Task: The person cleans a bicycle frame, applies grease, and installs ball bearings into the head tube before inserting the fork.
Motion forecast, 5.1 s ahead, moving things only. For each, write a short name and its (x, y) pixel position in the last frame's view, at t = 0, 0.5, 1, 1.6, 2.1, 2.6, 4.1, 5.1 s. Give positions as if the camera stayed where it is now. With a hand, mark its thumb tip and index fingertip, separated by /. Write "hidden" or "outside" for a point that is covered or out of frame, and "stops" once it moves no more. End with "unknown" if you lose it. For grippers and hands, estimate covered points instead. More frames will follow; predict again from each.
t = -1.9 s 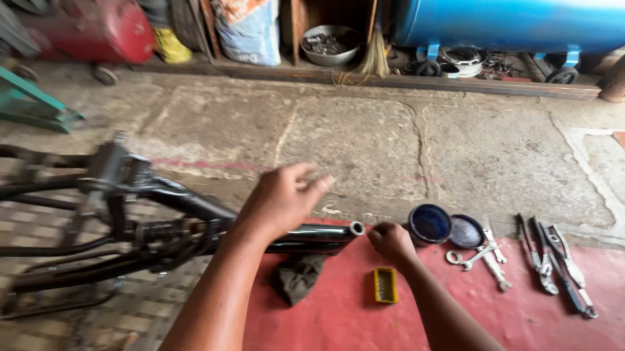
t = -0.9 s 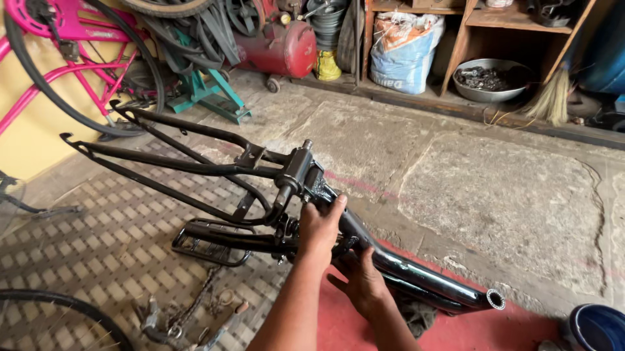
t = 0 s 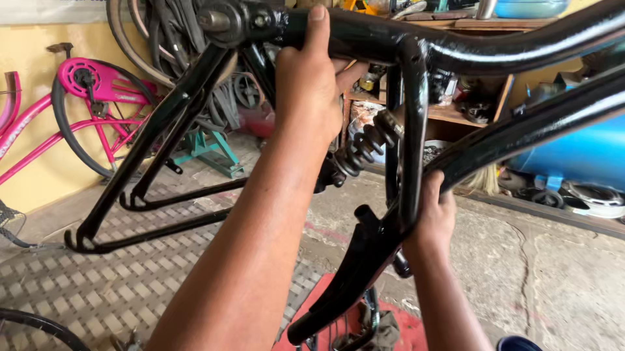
black bicycle frame: (400, 127) (393, 130) (304, 182) (357, 253) (379, 273) (370, 265) (359, 259) (374, 249)
left hand: (314, 5)/(334, 31) (250, 49)/(274, 58) (323, 185)/(322, 184) (350, 259)/(359, 250) (368, 276)/(371, 266) (374, 291)/(389, 306) (242, 248)/(228, 237) (303, 226)/(266, 187)
right hand: (435, 175)/(415, 179) (421, 122)/(428, 127) (331, 158)/(346, 116) (352, 252)/(344, 226) (363, 267)/(356, 241) (366, 268)/(360, 237) (267, 276)/(272, 235) (354, 210)/(360, 212)

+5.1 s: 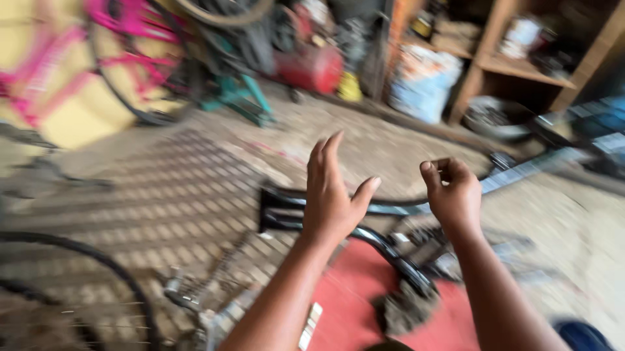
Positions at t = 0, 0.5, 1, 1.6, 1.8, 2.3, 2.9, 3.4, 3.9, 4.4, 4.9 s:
small yellow plastic box: hidden outside (494, 349) (303, 198) (257, 201) (249, 189) (229, 201) (231, 203) (225, 204) (252, 169) (225, 196)
bunch of small steel ball bearings: hidden hidden hidden hidden hidden (248, 211) (236, 219) (228, 221) stops
left hand: (376, 179)/(338, 131) (529, 287)/(508, 244) (444, 263)/(423, 242) (263, 191)/(281, 176) (215, 188)/(240, 172) (202, 201)/(234, 174) (214, 194)/(227, 179) (197, 201)/(221, 175) (204, 195)/(227, 175) (200, 194)/(220, 175) (208, 190)/(226, 175)
right hand: (424, 167)/(428, 170) outside outside (296, 245)/(309, 181) (256, 211)/(264, 182) (251, 197)/(255, 180) (238, 219)/(237, 190) (241, 220)/(238, 196) (239, 212)/(233, 185) (250, 193)/(255, 170) (240, 212)/(237, 183)

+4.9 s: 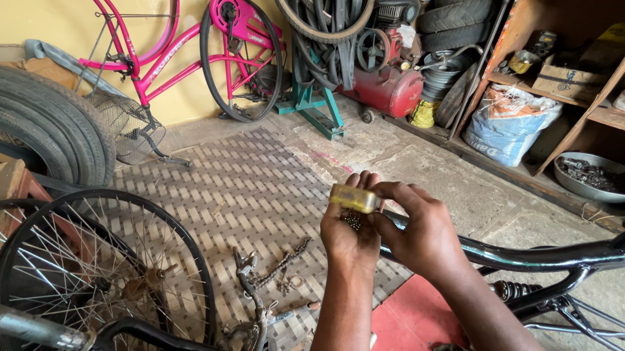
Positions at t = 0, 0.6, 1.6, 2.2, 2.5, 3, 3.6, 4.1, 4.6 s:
small yellow plastic box: (353, 199) (417, 201) (389, 310) stops
bunch of small steel ball bearings: (352, 219) (347, 223) (348, 233) (329, 229) (312, 225) (325, 231) (323, 230) stops
left hand: (337, 190)/(354, 180) (309, 197)/(341, 176) (289, 216)/(336, 179) (277, 209)/(320, 177) (265, 208)/(309, 176) (282, 215)/(323, 191) (280, 213)/(322, 190) (275, 212)/(313, 184) (276, 211)/(315, 182)
right hand: (376, 218)/(380, 190) (436, 207)/(426, 200) (354, 232)/(342, 217) (344, 204)/(344, 197) (370, 198)/(370, 195) (359, 206)/(363, 203) (370, 214)/(354, 201) (328, 226)/(321, 213) (340, 206)/(338, 205)

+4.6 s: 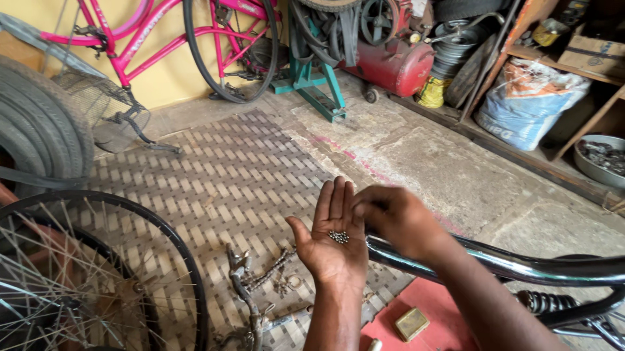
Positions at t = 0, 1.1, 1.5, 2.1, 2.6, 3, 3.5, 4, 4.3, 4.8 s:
right hand: (361, 213)/(358, 212) (387, 209)/(373, 198) (399, 229)/(374, 204) (353, 248)/(339, 231) (340, 235)/(343, 229) (349, 231)/(350, 224) (389, 209)/(384, 193) (383, 212)/(379, 199) (385, 204)/(387, 186) (390, 211)/(378, 201)

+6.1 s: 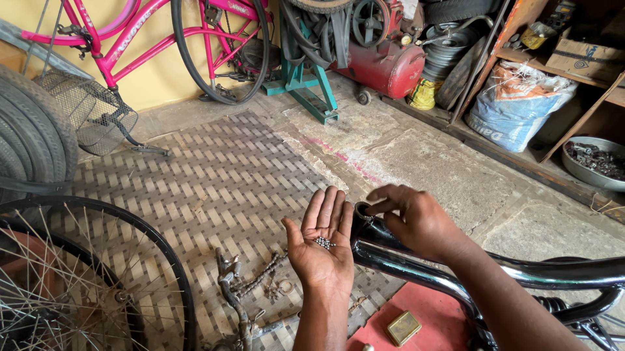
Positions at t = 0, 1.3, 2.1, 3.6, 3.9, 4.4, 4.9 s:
left hand: (278, 220)/(322, 190) (285, 223)/(328, 189) (289, 225)/(326, 197) (284, 225)/(323, 189) (283, 217)/(323, 188) (289, 221)/(327, 191) (295, 223)/(333, 196)
right hand: (391, 219)/(373, 197) (338, 244)/(338, 239) (367, 206)/(371, 206) (331, 239)/(322, 229) (347, 219)/(344, 220) (369, 206)/(370, 208) (365, 205)/(370, 211)

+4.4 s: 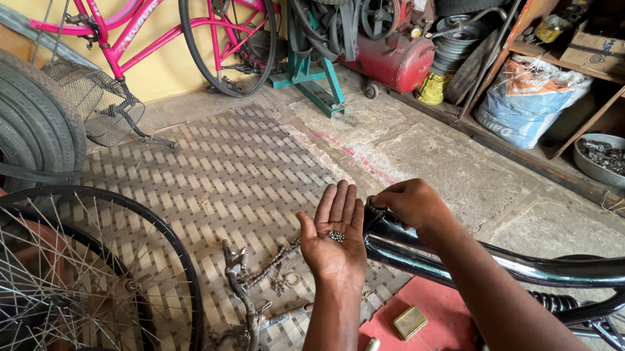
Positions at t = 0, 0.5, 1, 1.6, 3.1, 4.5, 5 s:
right hand: (376, 201)/(377, 204) (372, 201)/(376, 207) (379, 199)/(376, 207) (389, 207)/(379, 186) (380, 231)/(371, 213) (392, 212)/(387, 204) (392, 213)/(379, 200)

